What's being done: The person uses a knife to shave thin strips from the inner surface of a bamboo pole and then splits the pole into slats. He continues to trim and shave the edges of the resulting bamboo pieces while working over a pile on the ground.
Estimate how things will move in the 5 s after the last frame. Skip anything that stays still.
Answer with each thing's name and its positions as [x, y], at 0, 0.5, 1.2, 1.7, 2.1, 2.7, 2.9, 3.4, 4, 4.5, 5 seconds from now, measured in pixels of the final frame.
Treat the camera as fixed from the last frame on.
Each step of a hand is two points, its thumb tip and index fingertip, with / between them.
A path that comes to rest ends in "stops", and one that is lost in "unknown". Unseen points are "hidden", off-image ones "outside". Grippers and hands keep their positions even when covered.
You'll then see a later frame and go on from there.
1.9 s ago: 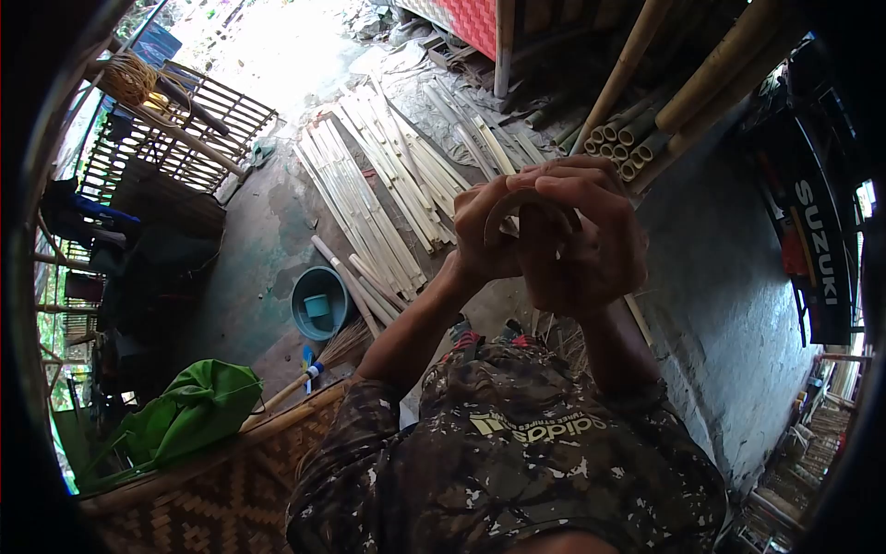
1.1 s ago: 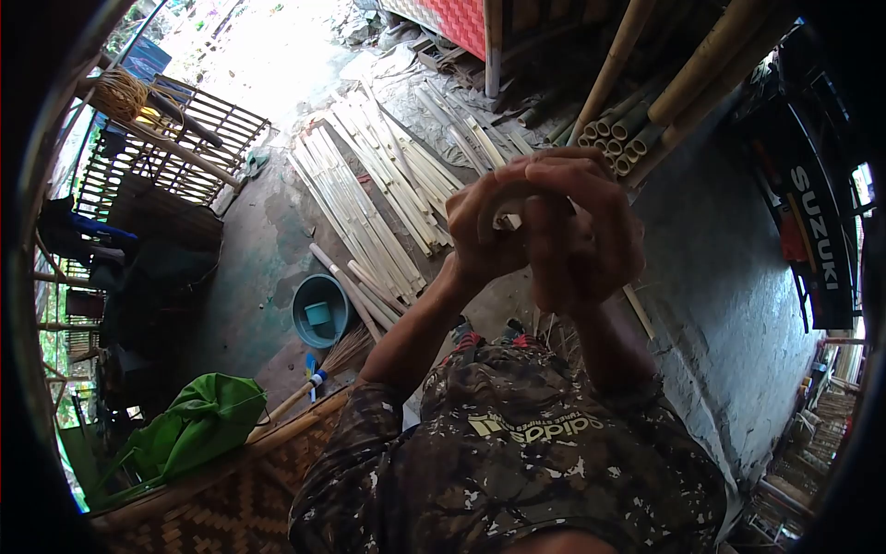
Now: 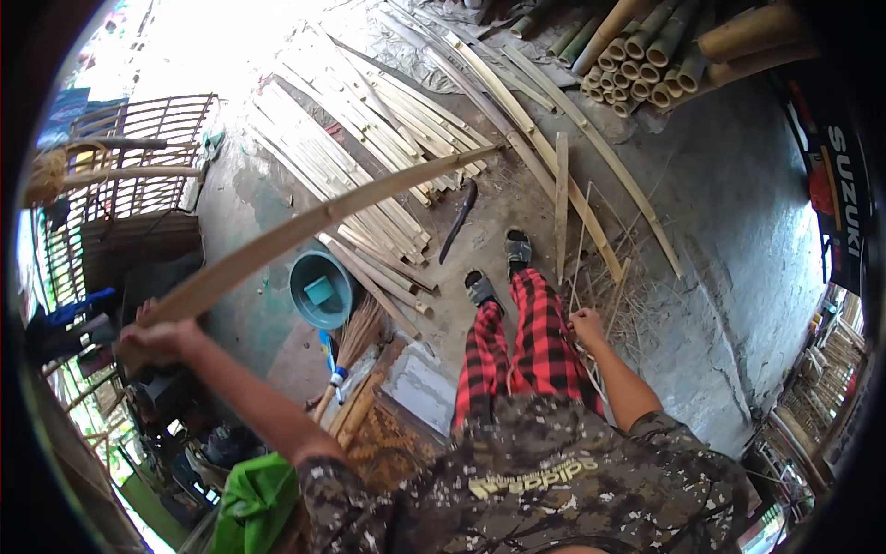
long half-split bamboo pole: [325, 215] [403, 228] [413, 228] [365, 179] [339, 334] [685, 450] [686, 473] [698, 472] [707, 481] [709, 477] [708, 488]
machete with long dark blade: [458, 220] [458, 220] [469, 232] [523, 235] [566, 271] [781, 528] [733, 551] [701, 551] [706, 547] [719, 551] outside
left hand: [122, 342]/[137, 314] [196, 301]/[195, 311] [205, 265]/[205, 273] [88, 297]/[97, 290] [121, 367]/[135, 260] [710, 438]/[715, 437] [712, 458]/[716, 461] [714, 460]/[718, 467] [726, 470]/[725, 472] [727, 462]/[729, 469] [730, 473]/[728, 479]
right hand: [570, 316]/[571, 319] [484, 217]/[482, 213] [490, 225]/[488, 222] [549, 259]/[553, 256] [589, 290]/[593, 299] [706, 540]/[703, 523] [684, 543]/[684, 533] [678, 540]/[681, 531] [682, 539]/[686, 533] stops

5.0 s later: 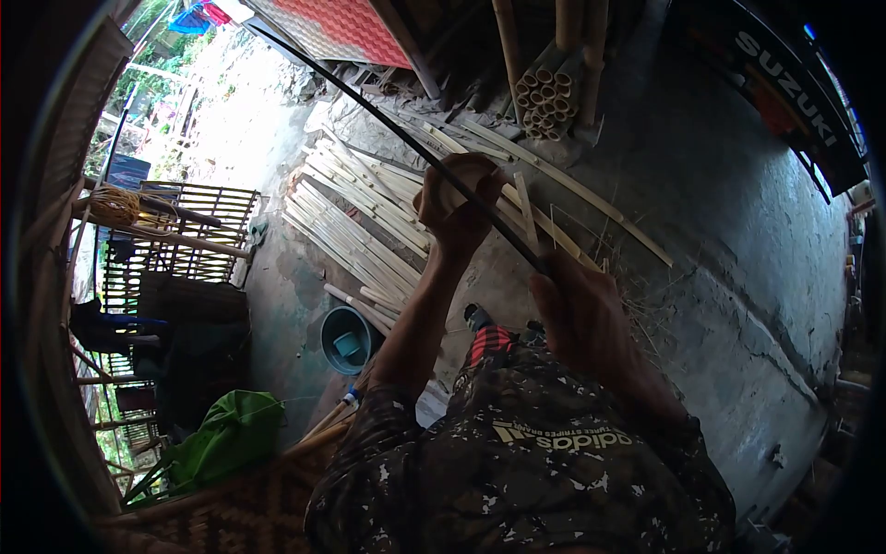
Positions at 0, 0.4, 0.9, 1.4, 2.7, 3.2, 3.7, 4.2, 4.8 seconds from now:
machete with long dark blade: [429, 157] [433, 148] [428, 147] [433, 150] [445, 142] [441, 144] [439, 143] [435, 148] [426, 144]
left hand: [495, 169]/[471, 159] [501, 169]/[473, 156] [502, 168]/[474, 155] [504, 170]/[478, 156] [510, 162]/[486, 156] [511, 162]/[484, 153] [508, 166]/[484, 154] [502, 162]/[479, 156] [504, 160]/[478, 150]
right hand: [536, 282]/[548, 283] [540, 277]/[551, 274] [536, 278]/[552, 280] [540, 281]/[554, 280] [552, 271]/[556, 273] [548, 271]/[555, 275] [545, 268]/[554, 276] [538, 268]/[547, 282] [530, 260]/[540, 270]

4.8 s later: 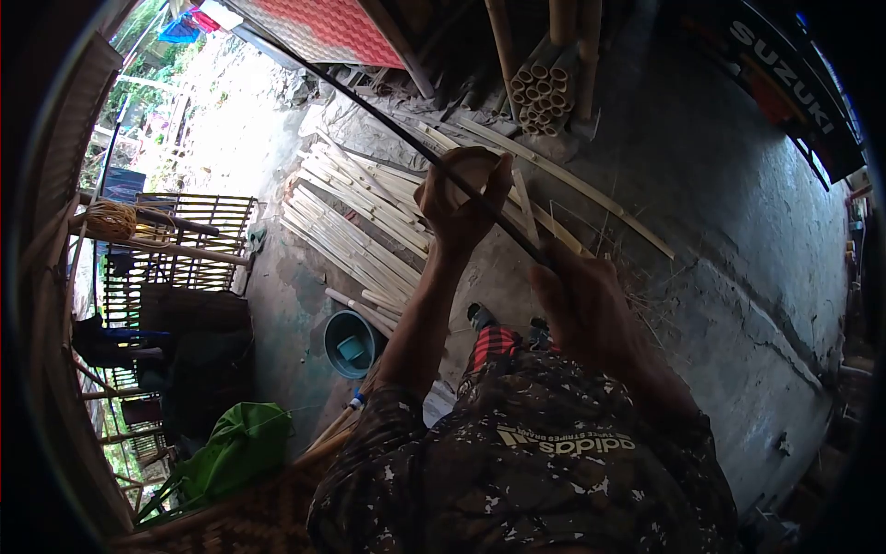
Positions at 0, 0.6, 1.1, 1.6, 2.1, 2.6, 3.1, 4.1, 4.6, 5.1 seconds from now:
long half-split bamboo pole: [469, 169] [473, 173] [484, 177] [484, 157] [486, 156] [484, 149] [483, 156] [479, 144] [469, 146] [463, 140]
machete with long dark blade: [426, 152] [435, 135] [451, 127] [459, 109] [459, 113] [523, 103] [453, 114] [481, 98] [434, 102] [478, 95]
left hand: [506, 164]/[479, 154] [515, 162]/[484, 152] [523, 160]/[495, 155] [518, 146]/[493, 138] [514, 149]/[493, 133] [513, 145]/[485, 129] [513, 149]/[486, 135] [506, 136]/[486, 122] [504, 136]/[477, 125] [486, 129]/[462, 120]
right hand: [538, 272]/[548, 281] [552, 273]/[560, 279] [554, 256]/[555, 287] [550, 237]/[553, 253] [556, 231]/[558, 250] [580, 253]/[568, 269] [554, 236]/[553, 262] [561, 232]/[559, 250] [538, 212]/[541, 250] [549, 224]/[554, 242]

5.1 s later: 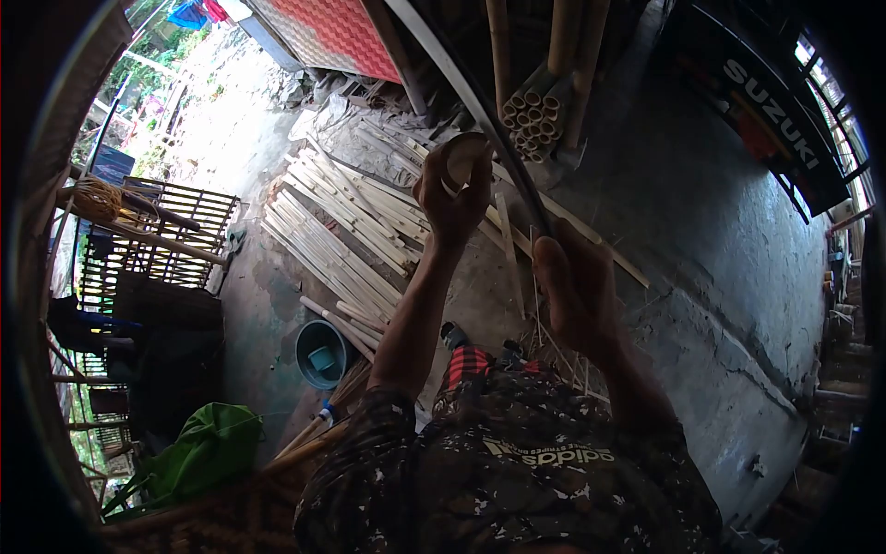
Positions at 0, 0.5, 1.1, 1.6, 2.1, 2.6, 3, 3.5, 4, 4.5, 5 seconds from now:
long half-split bamboo pole: [464, 159] [467, 162] [458, 163] [457, 163] [461, 160] [443, 153] [441, 145] [365, 188] [389, 82] [391, 74] [392, 85]
machete with long dark blade: [487, 118] [457, 123] [443, 128] [457, 121] [440, 126] [427, 118] [429, 125] [407, 193] [410, 120] [414, 113] [416, 123]
left hand: [486, 150]/[465, 140] [498, 153]/[467, 141] [492, 154]/[463, 143] [498, 157]/[462, 140] [492, 169]/[463, 140] outside outside [390, 136]/[394, 123] [420, 88]/[426, 79] [419, 79]/[424, 70] [425, 74]/[428, 67]
right hand: [542, 244]/[544, 261] [532, 238]/[537, 260] [526, 242]/[527, 257] [531, 239]/[529, 256] [522, 233]/[525, 246] [510, 214]/[510, 221] [504, 204]/[511, 219] [434, 219]/[445, 226] [432, 148]/[439, 162] [433, 142]/[440, 158] [430, 136]/[433, 153]

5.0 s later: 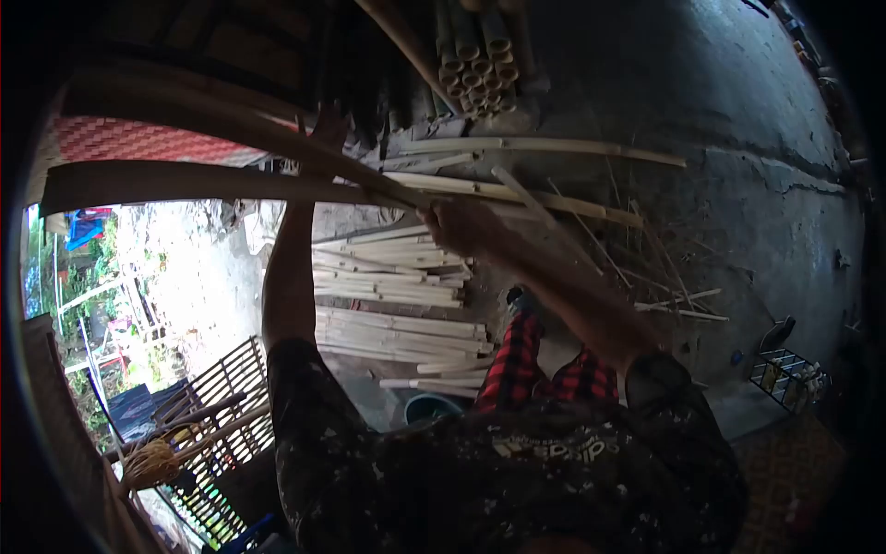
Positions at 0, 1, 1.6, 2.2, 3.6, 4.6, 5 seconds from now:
long half-split bamboo pole: [312, 173] [359, 231] [405, 247] [380, 176] [413, 177] [415, 190] [411, 191]
machete with long dark blade: [381, 194] [302, 234] [302, 281] [408, 237] [448, 264] [453, 249] [455, 250]
flat wooden stick: [540, 215] [540, 215] [540, 208] [477, 177] [538, 231] [515, 213] [506, 207]
left hand: [336, 121]/[331, 108] [316, 334]/[345, 334] [330, 321]/[355, 317] [391, 291]/[408, 296] [445, 290]/[452, 302] [452, 269]/[453, 272] [454, 268]/[457, 271]
right hand: [421, 210]/[437, 223] [565, 266]/[574, 265] [553, 254]/[562, 244] [561, 224]/[567, 196] [563, 239]/[574, 210] [534, 233]/[537, 215] [530, 236]/[532, 219]

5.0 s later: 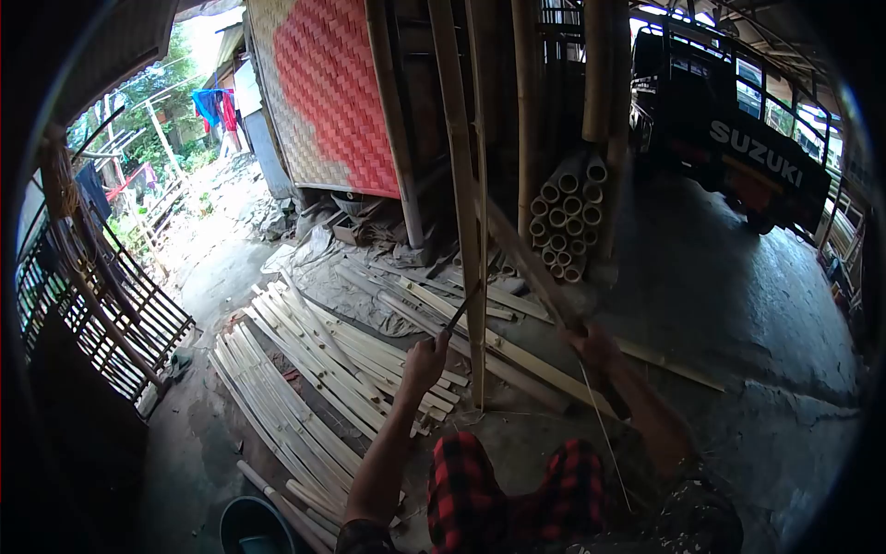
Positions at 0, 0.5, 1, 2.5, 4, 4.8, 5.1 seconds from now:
long half-split bamboo pole: [468, 194] [476, 266] [468, 301] [458, 298] [439, 246] [421, 301] [429, 307]
machete with long dark blade: [458, 313] [460, 342] [459, 350] [467, 367] [476, 391] [463, 390] [470, 409]
flat wooden stick: [547, 291] [538, 328] [529, 331] [576, 399] [589, 406] stops
left hand: [444, 330]/[439, 351] [445, 362]/[440, 379] [441, 374]/[435, 395] [467, 379]/[473, 404] [431, 241]/[434, 242] [389, 247]/[390, 248] [391, 249]/[395, 256]
right hand: [563, 331]/[571, 322] [561, 360]/[570, 354] [550, 360]/[558, 346] [599, 422]/[617, 411] [467, 417]/[473, 417] [459, 425]/[465, 432] [468, 438]/[475, 442]

